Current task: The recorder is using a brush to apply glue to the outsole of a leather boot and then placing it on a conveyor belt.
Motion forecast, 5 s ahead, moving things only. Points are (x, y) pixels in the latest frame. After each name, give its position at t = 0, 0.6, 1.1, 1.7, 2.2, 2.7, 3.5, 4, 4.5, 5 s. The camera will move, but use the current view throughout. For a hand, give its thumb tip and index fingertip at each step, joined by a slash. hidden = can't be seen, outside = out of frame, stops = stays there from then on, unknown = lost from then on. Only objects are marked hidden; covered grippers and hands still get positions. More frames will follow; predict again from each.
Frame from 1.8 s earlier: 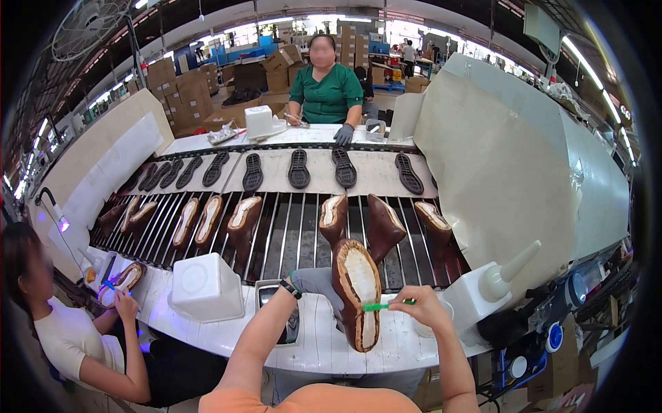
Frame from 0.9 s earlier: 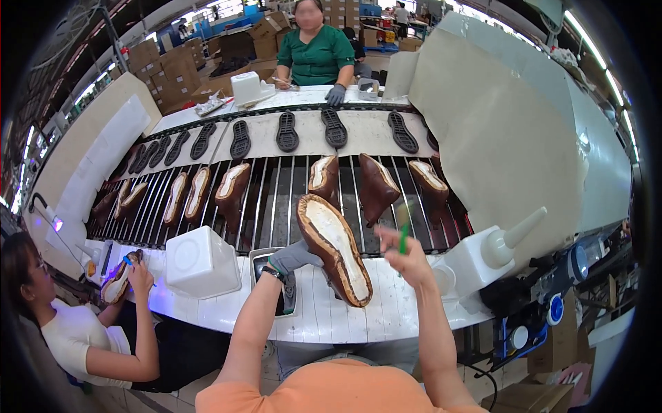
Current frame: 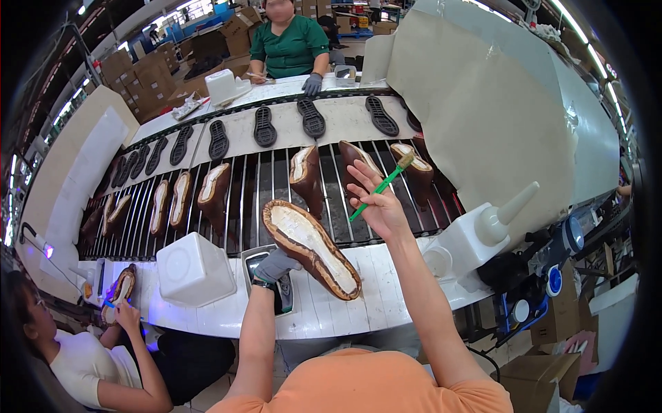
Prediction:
green glue brush: (382, 187) (385, 203) (391, 184) (381, 197) (364, 169) (290, 223) (288, 231) (287, 230) (293, 225) (378, 176)
right hand: (363, 200)/(358, 165) (370, 207)/(363, 186) (371, 190)/(370, 160) (365, 208)/(362, 179) (351, 186)/(335, 154) (298, 255)/(282, 256) (297, 264)/(281, 264) (297, 264)/(283, 262) (301, 260)/(279, 258) (360, 175)/(349, 147)

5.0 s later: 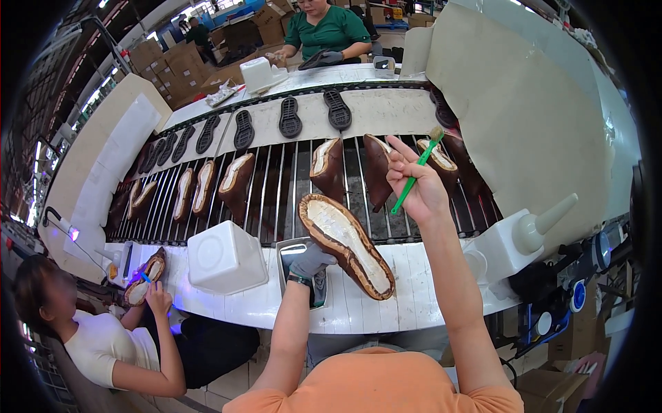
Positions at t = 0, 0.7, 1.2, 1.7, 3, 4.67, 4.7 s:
brown leather boot: (346, 247) (346, 250) (343, 245) (356, 254) (386, 277) (376, 273) (376, 274)
green glue brush: (417, 170) (471, 145) (454, 211) (475, 277) (425, 282) (422, 293) (423, 302)
left hand: (338, 259)/(334, 224) (340, 264)/(335, 228) (332, 263)/(332, 230) (335, 233)/(349, 227) (374, 263)/(373, 243) (369, 263)/(366, 235) (368, 263)/(366, 235)
right hand: (399, 169)/(387, 138) (448, 126)/(476, 98) (464, 227)/(461, 220) (482, 288)/(486, 287) (432, 287)/(433, 278) (432, 291)/(432, 282) (432, 297)/(431, 288)

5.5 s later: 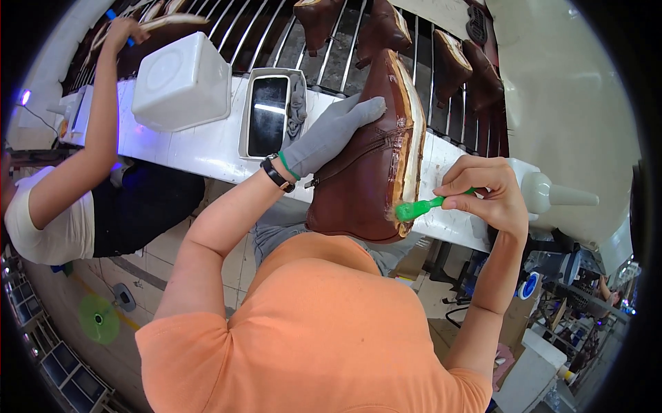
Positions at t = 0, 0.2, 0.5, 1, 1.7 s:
brown leather boot: (372, 160) (370, 169) (368, 194) (358, 205) (360, 210)
green glue brush: (432, 203) (432, 202) (434, 195) (435, 180) (434, 187)
left hand: (379, 102)/(387, 107) (380, 109)/(390, 126) (393, 135)/(406, 156) (422, 207)/(422, 194) (389, 185)/(397, 179)
right hand: (443, 207)/(445, 195) (443, 206)/(443, 191) (442, 200)/(440, 185) (444, 185)/(442, 171) (449, 192)/(446, 176)

